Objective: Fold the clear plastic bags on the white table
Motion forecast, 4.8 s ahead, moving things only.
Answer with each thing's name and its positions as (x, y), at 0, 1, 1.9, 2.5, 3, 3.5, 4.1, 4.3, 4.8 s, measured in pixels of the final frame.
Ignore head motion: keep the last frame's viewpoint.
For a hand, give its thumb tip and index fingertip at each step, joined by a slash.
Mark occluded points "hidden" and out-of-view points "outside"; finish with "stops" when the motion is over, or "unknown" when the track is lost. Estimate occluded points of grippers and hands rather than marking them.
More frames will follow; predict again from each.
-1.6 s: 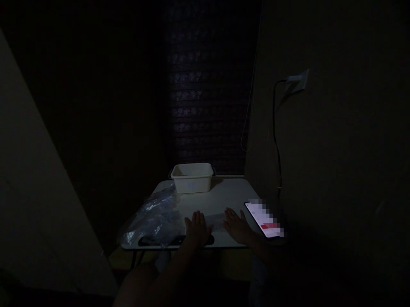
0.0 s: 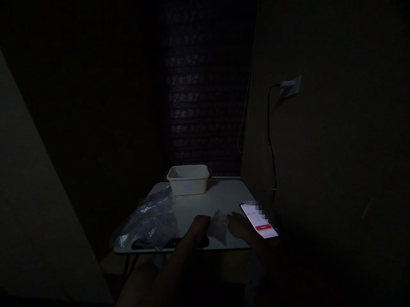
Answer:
small folded clear plastic bag: (218, 227) (211, 220) (212, 217) (212, 221) (213, 225) (213, 237) (214, 240) stops
left hand: (210, 215)/(212, 215) (205, 218)/(206, 213) stops
right hand: (230, 225)/(228, 220) (217, 217)/(216, 215) (216, 217)/(216, 215) (219, 217)/(216, 213) (224, 215)/(220, 210) (210, 230)/(206, 220) unknown

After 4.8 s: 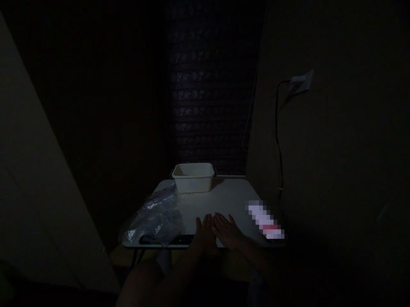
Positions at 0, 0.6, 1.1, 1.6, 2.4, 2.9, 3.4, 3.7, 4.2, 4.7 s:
small folded clear plastic bag: (218, 239) (217, 239) (217, 239) (217, 239) (217, 239) (217, 240) (217, 230) (220, 231) (220, 240) (206, 216)

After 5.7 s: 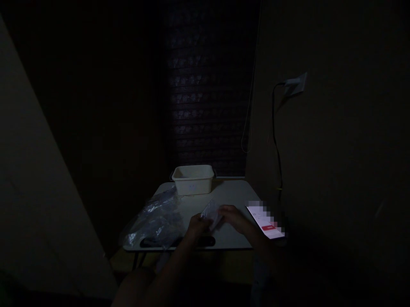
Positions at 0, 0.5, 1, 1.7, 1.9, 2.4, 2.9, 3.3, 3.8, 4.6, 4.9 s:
small folded clear plastic bag: (212, 215) (213, 221) (214, 215) (221, 206) (219, 185) (209, 174) (201, 188) (201, 187) hidden hidden hidden
left hand: (212, 220)/(211, 219) (210, 215)/(210, 217) (214, 222)/(214, 218) (201, 210)/(203, 205) (191, 190)/(193, 181) (188, 190)/(188, 188) (186, 199)/(187, 198) (186, 196)/(188, 195) (188, 191)/(189, 180) (174, 211)/(173, 209) (175, 210)/(175, 211)

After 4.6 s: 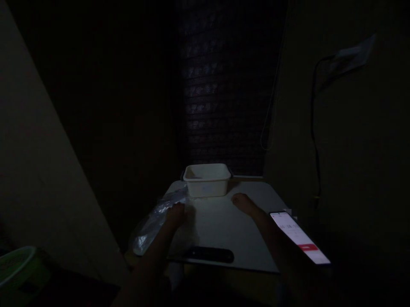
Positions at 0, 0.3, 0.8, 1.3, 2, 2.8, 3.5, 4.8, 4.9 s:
clear plastic bag: (181, 227) (184, 226) (185, 222) (212, 215) (226, 203) (226, 217) (233, 211) (236, 203) (236, 203)
left hand: (186, 214)/(185, 210) (187, 212)/(187, 212) (187, 203)/(187, 205) (213, 200)/(213, 201) (205, 188)/(204, 192) (212, 180)/(212, 187) (224, 195)/(220, 188) (211, 191)/(214, 192) (211, 194)/(214, 194)
right hand: (234, 200)/(231, 204) (235, 205)/(232, 207) (230, 203)/(227, 206) (226, 204)/(220, 188) (241, 196)/(239, 201) (229, 198)/(226, 195) (245, 190)/(244, 189) (261, 198)/(257, 197) (261, 201)/(257, 201)

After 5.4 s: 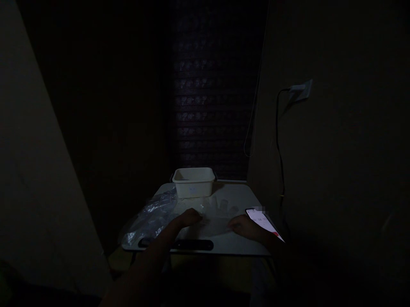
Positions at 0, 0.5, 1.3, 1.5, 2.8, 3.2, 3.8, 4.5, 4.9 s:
right hand: (235, 230)/(228, 230) (224, 225)/(223, 213) (224, 227)/(224, 217) (225, 226)/(223, 215) (210, 251)/(204, 245) (210, 255)/(204, 249) (212, 258)/(205, 250) (218, 238)/(217, 239) (224, 230)/(213, 219)

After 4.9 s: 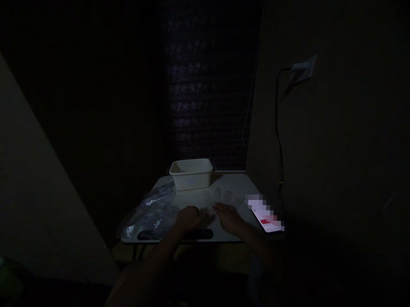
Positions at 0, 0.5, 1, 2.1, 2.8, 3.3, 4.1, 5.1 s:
clear plastic bag: (220, 210) (219, 211) (220, 211) (219, 211) (220, 211) (220, 213) (217, 211) (210, 210)
left hand: (207, 214)/(198, 219) (207, 236)/(204, 239) (209, 237)/(208, 237) (208, 231)/(203, 234) (213, 236)/(209, 222) (211, 228)/(209, 222) (211, 230)/(208, 224) (212, 230)/(208, 217)
right hand: (223, 219)/(212, 209) (225, 214)/(216, 205) (213, 214)/(204, 209) (216, 212)/(205, 203) (230, 203)/(225, 201) (233, 200)/(234, 201) (224, 198)/(224, 200) unknown

